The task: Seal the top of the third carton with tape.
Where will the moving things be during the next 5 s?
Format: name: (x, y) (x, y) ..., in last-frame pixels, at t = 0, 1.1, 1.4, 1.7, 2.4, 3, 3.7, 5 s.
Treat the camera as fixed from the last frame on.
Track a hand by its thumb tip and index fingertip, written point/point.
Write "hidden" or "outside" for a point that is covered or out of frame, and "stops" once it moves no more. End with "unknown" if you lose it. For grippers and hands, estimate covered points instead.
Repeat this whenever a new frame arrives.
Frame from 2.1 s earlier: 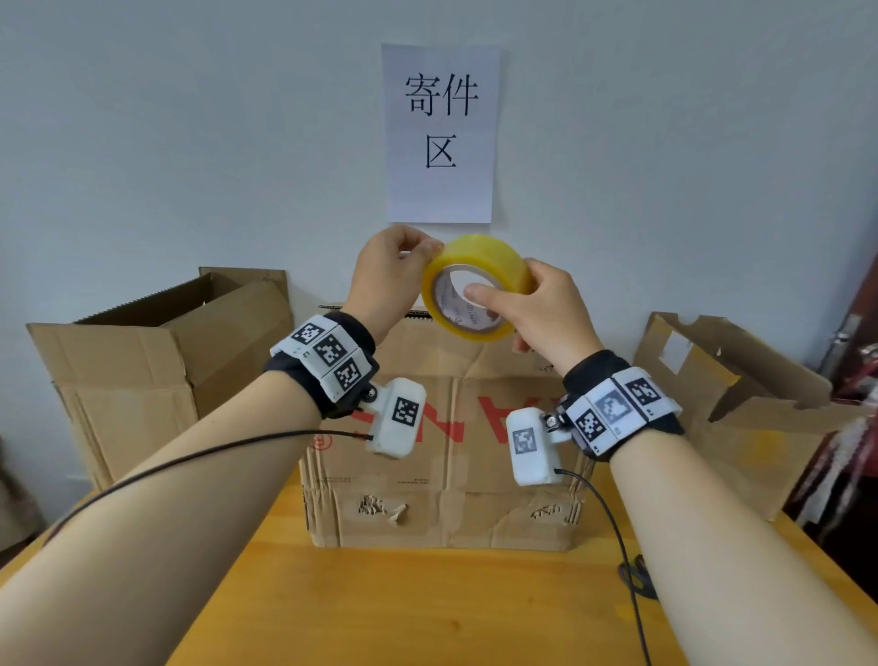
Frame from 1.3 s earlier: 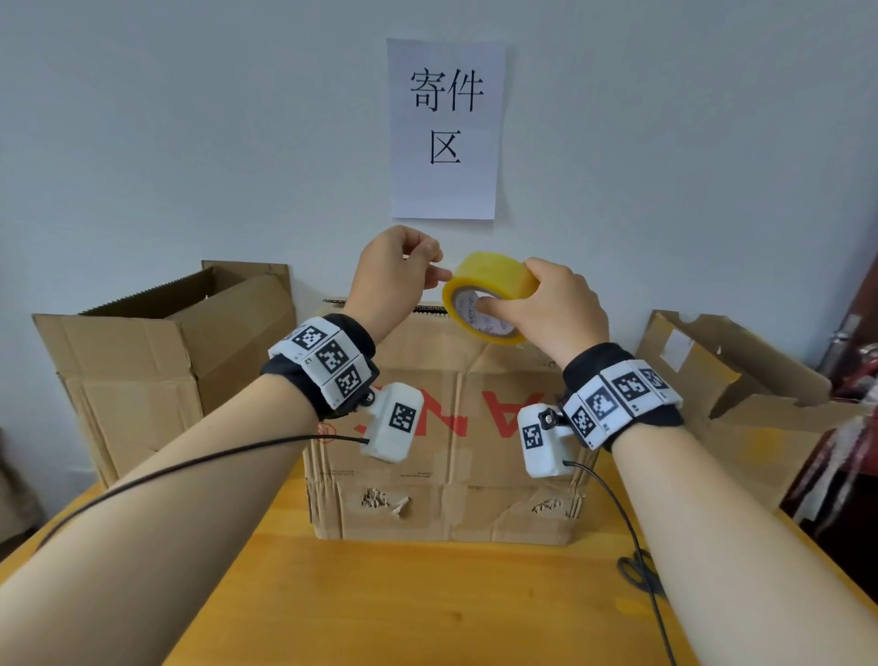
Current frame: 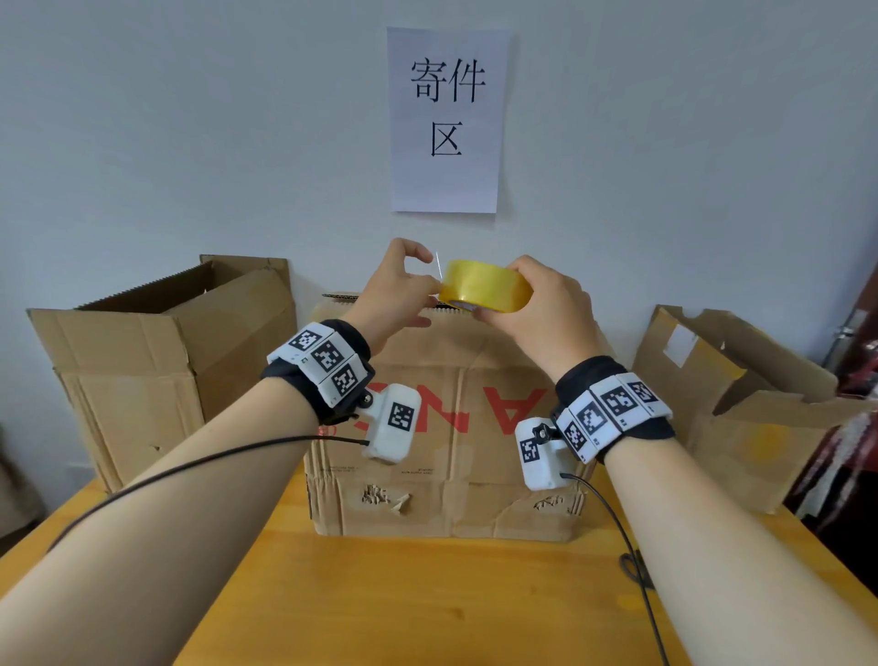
yellowish clear packing tape roll: (486, 286) (475, 319) (478, 320) stops
left hand: (438, 282)/(432, 260) (430, 311)/(430, 291) (433, 311)/(434, 293) (432, 313)/(434, 292) (437, 310)/(435, 298) (435, 309)/(433, 296) (437, 314)/(435, 299) (439, 318)/(439, 305)
right hand: (471, 303)/(504, 293) (471, 334)/(492, 326) (470, 334)/(497, 326) (470, 335)/(496, 326) stops

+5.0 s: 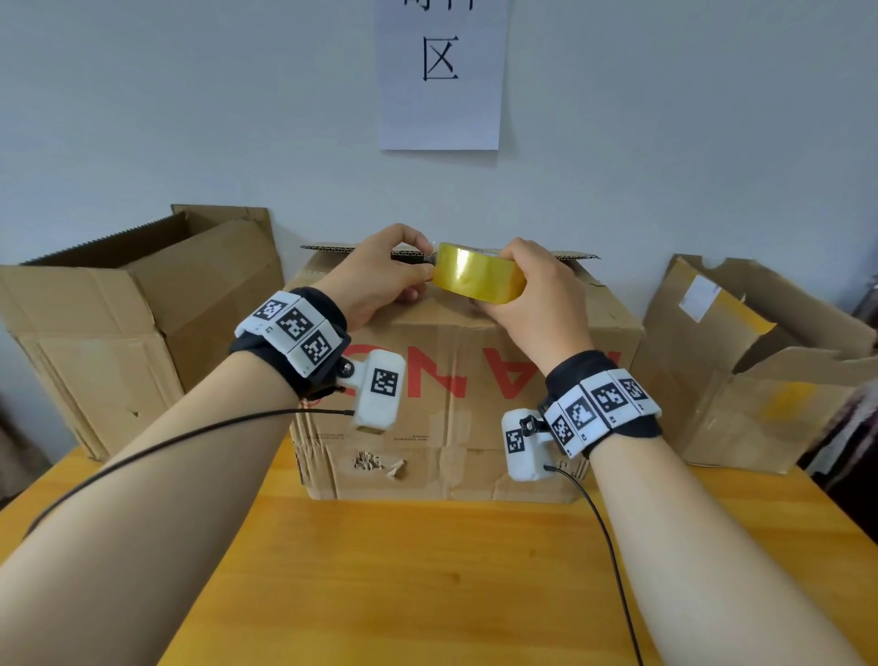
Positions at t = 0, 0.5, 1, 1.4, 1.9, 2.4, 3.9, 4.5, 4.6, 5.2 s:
yellowish clear packing tape roll: (479, 273) (485, 267) (495, 264) (498, 260) (494, 265) (497, 268) (489, 279) (488, 279) (489, 279) (494, 272)
left hand: (430, 268)/(429, 252) (436, 263)/(436, 247) (438, 258)/(442, 242) (434, 252)/(443, 235) (430, 247)/(442, 246) (443, 250)/(443, 246) (437, 275)/(439, 264) (436, 278)/(440, 265) (437, 278)/(439, 265) (435, 249)/(441, 250)
right hand: (472, 291)/(500, 278) (475, 284)/(508, 276) (487, 283)/(517, 273) (492, 278)/(526, 270) (505, 284)/(521, 277) (504, 286)/(522, 278) (494, 298)/(514, 289) (494, 296)/(511, 288) (493, 298)/(513, 289) (495, 294)/(518, 284)

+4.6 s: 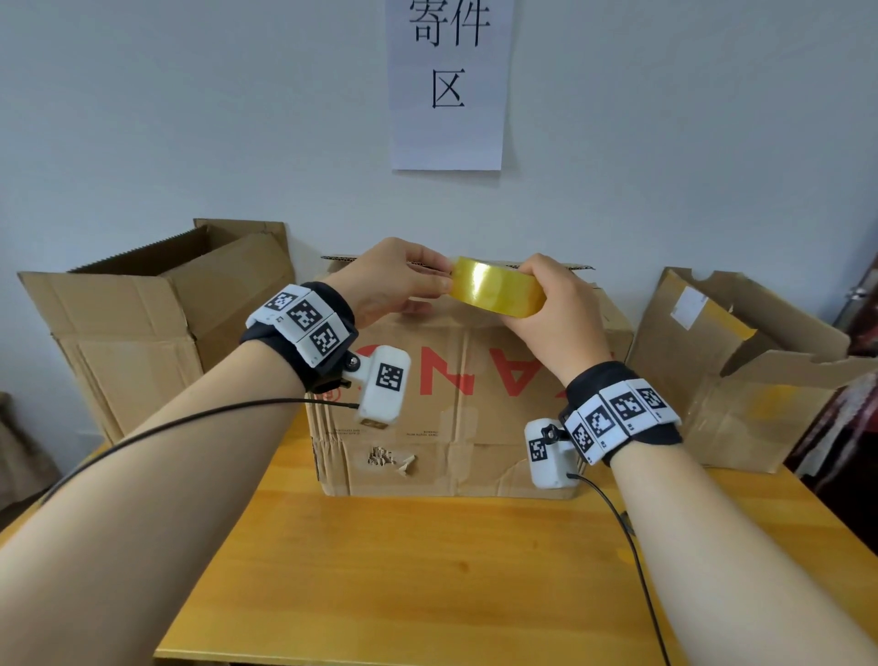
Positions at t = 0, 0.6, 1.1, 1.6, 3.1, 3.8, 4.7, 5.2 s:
yellowish clear packing tape roll: (497, 287) (501, 280) (501, 284) (499, 281) (508, 264) (511, 262) (520, 250) (527, 258)
left hand: (450, 286)/(452, 274) (449, 260)/(454, 261) (454, 268)/(453, 264) (452, 257)/(457, 267) (455, 234)/(452, 241) (466, 207)/(459, 216) (433, 155)/(442, 171) (445, 158)/(453, 170)
right hand: (500, 304)/(519, 295) (502, 300)/(523, 291) (501, 302)/(520, 291) (507, 301)/(520, 291) (510, 272)/(531, 265) (509, 268)/(534, 266) (563, 220)/(531, 278) (580, 194)/(599, 248)

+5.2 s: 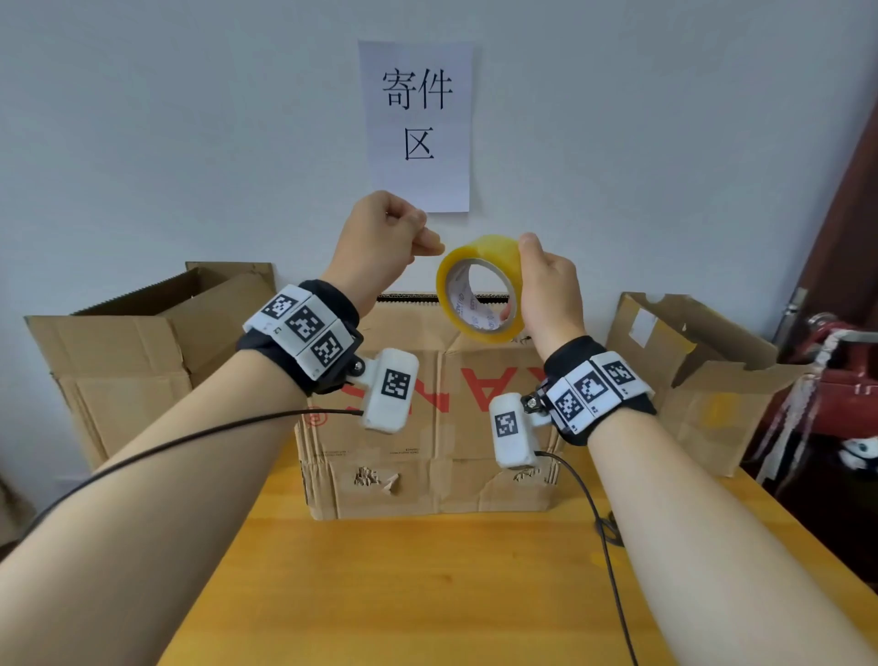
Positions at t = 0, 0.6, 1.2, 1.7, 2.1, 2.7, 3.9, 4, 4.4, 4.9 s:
yellowish clear packing tape roll: (484, 288) (499, 329) (476, 329) (487, 329) (477, 368) (451, 278) (452, 278) (446, 279) (439, 280) (433, 278)
left hand: (412, 210)/(418, 219) (394, 171)/(402, 182) (346, 203)/(357, 207) (356, 130)/(369, 144) (317, 143)/(323, 151) (263, 192)/(278, 204) (311, 274)/(317, 278) (308, 278)/(312, 283) (300, 279)/(305, 286) (281, 272)/(284, 279)
right hand: (524, 236)/(540, 278) (532, 272)/(534, 322) (480, 276)/(518, 317) (499, 256)/(508, 322) (474, 300)/(522, 358) (485, 280)/(480, 257) (468, 260)/(461, 250) (469, 271)/(464, 260) (462, 268)/(458, 261) (454, 262)/(450, 253)

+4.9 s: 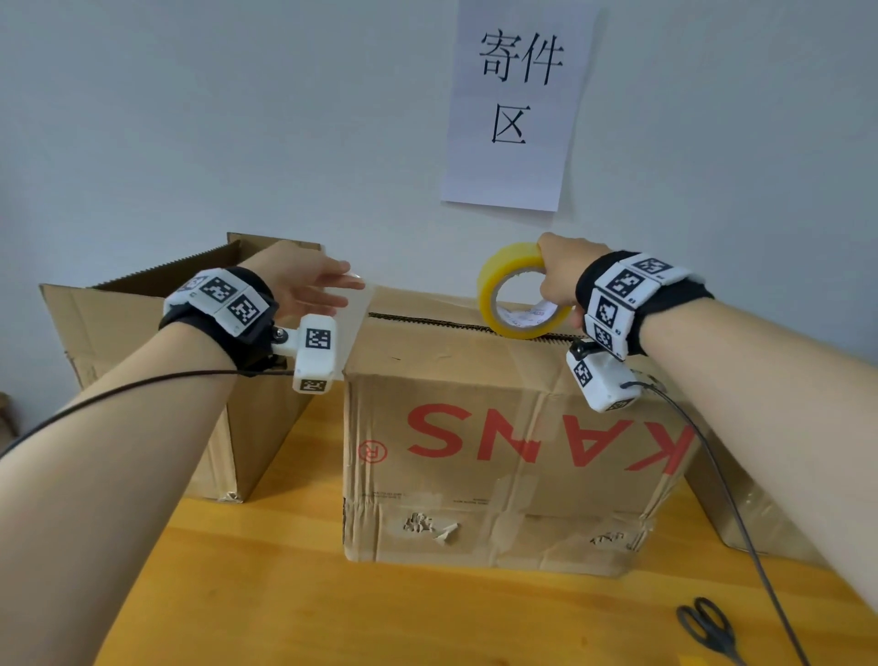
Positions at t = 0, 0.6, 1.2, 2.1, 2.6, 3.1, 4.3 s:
yellowish clear packing tape roll: (525, 293) (540, 299) stops
left hand: (345, 264)/(345, 272) (336, 297)/(342, 304) (340, 320)/(348, 323) (360, 339)/(351, 355) (353, 306)/(361, 323) (354, 307)/(381, 301) (437, 323)/(408, 317)

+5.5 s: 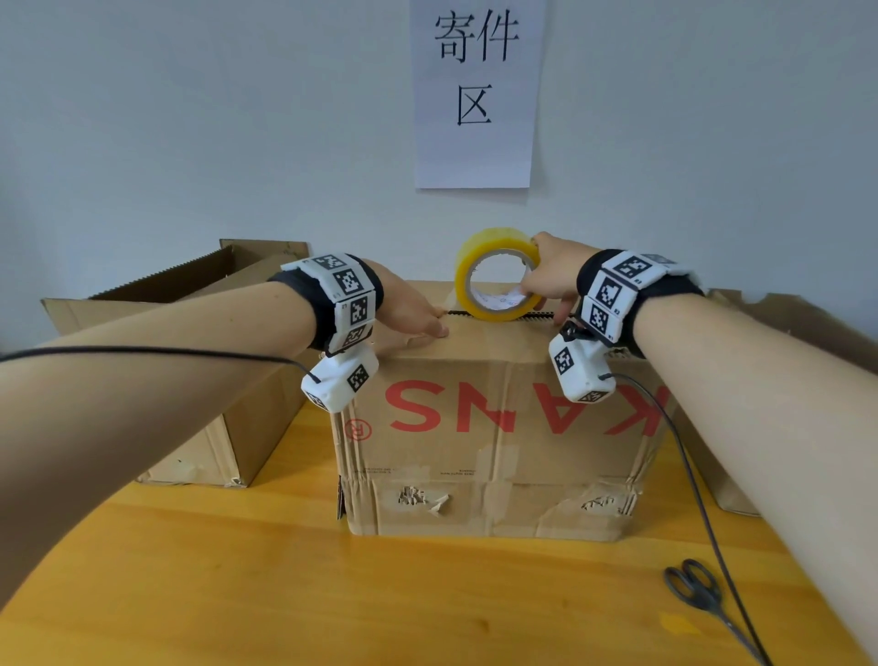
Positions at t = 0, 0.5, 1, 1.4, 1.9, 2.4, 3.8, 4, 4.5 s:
yellowish clear packing tape roll: (499, 276) (498, 276) (504, 276) (504, 276) (554, 278) (574, 277) (528, 317) (529, 318) (460, 304)
cardboard carton with red KANS lettering: (497, 405) (497, 405) (497, 405) (497, 405) (497, 405) (497, 405) (489, 448) (489, 453) (455, 441)
left hand: (444, 325)/(434, 308) (466, 335)/(428, 312) (466, 332)/(431, 309) (468, 333)/(426, 311) (466, 334)/(425, 311) (470, 349)/(431, 311) (541, 424)/(457, 375) (580, 461)/(493, 320) (438, 434)/(426, 342)
right hand: (524, 288)/(529, 255) (526, 283)/(529, 258) (537, 272)/(538, 262) (534, 260)/(534, 250) (581, 249)/(579, 237) (585, 295)/(601, 286) (530, 334)/(530, 322) (542, 329)/(539, 320) (467, 336)/(466, 313)

